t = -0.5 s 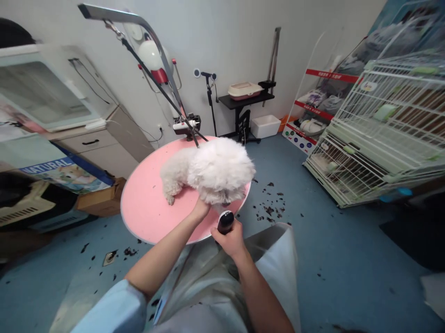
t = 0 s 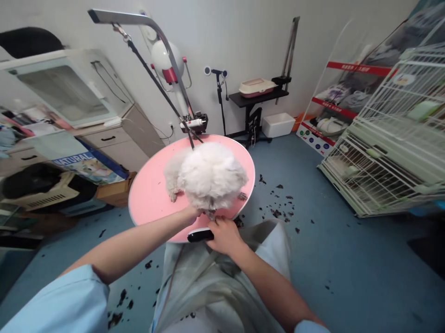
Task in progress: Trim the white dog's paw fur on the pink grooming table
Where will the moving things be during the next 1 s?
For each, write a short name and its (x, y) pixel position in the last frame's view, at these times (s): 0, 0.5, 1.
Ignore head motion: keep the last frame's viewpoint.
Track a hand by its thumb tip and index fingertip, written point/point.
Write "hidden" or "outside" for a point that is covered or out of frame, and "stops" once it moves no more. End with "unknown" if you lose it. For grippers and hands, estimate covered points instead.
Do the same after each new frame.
white and black electric pet clipper: (201, 236) (241, 216) (235, 213)
left hand: (210, 205)/(208, 204) (210, 214)/(209, 211) (210, 213)/(210, 212)
right hand: (209, 237)/(210, 228) (233, 213)/(233, 213) (225, 212)/(229, 207)

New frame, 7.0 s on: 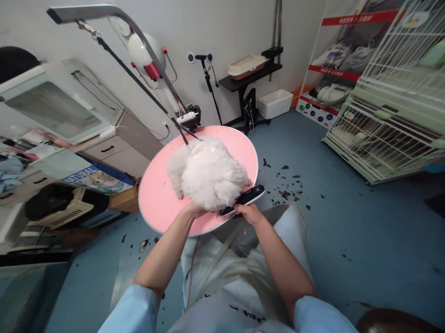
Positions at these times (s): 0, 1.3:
left hand: (219, 196)/(224, 190) (221, 198)/(222, 200)

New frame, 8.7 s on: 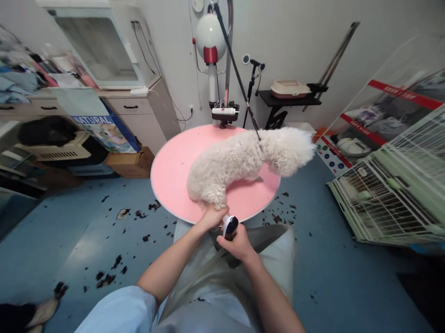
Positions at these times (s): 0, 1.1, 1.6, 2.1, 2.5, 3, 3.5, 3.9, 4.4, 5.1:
white and black electric pet clipper: (230, 228) (249, 237) (251, 235) (250, 235) (248, 230) (253, 223) (253, 219) (254, 219) (254, 218) (256, 223)
right hand: (219, 237)/(223, 232) (235, 233)/(243, 223) (238, 232)/(246, 221) (235, 229)/(242, 219) (235, 230)/(241, 218) (240, 222)/(246, 214) (241, 218)/(246, 212) (243, 217)/(248, 211) (247, 213)/(248, 210) (252, 218)/(249, 216)

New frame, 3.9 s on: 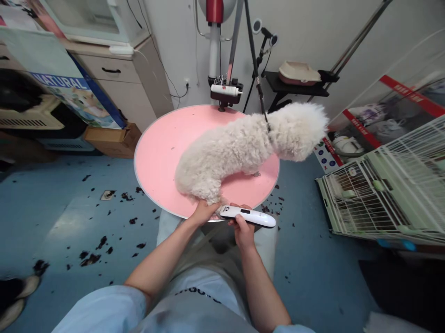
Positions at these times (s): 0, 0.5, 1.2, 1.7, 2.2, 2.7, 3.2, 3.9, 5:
white and black electric pet clipper: (248, 216) (247, 216) (249, 220) (252, 229) (249, 225) (251, 220) (248, 217) (247, 214) (238, 244)
right hand: (236, 214)/(242, 208) (241, 211)/(241, 207) (245, 215)/(242, 212) (240, 224)/(246, 216) (236, 221)/(244, 212) (247, 212)/(243, 212) (244, 212)/(242, 209) (242, 209)/(241, 206) (223, 234)/(233, 225)

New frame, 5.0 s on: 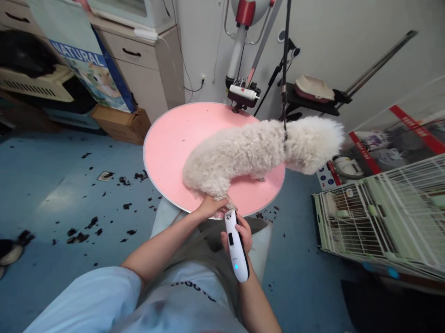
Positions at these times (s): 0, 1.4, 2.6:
white and black electric pet clipper: (236, 245) (234, 237) (248, 245)
right hand: (222, 233)/(234, 226) (222, 230)/(234, 223) (231, 236)/(240, 226)

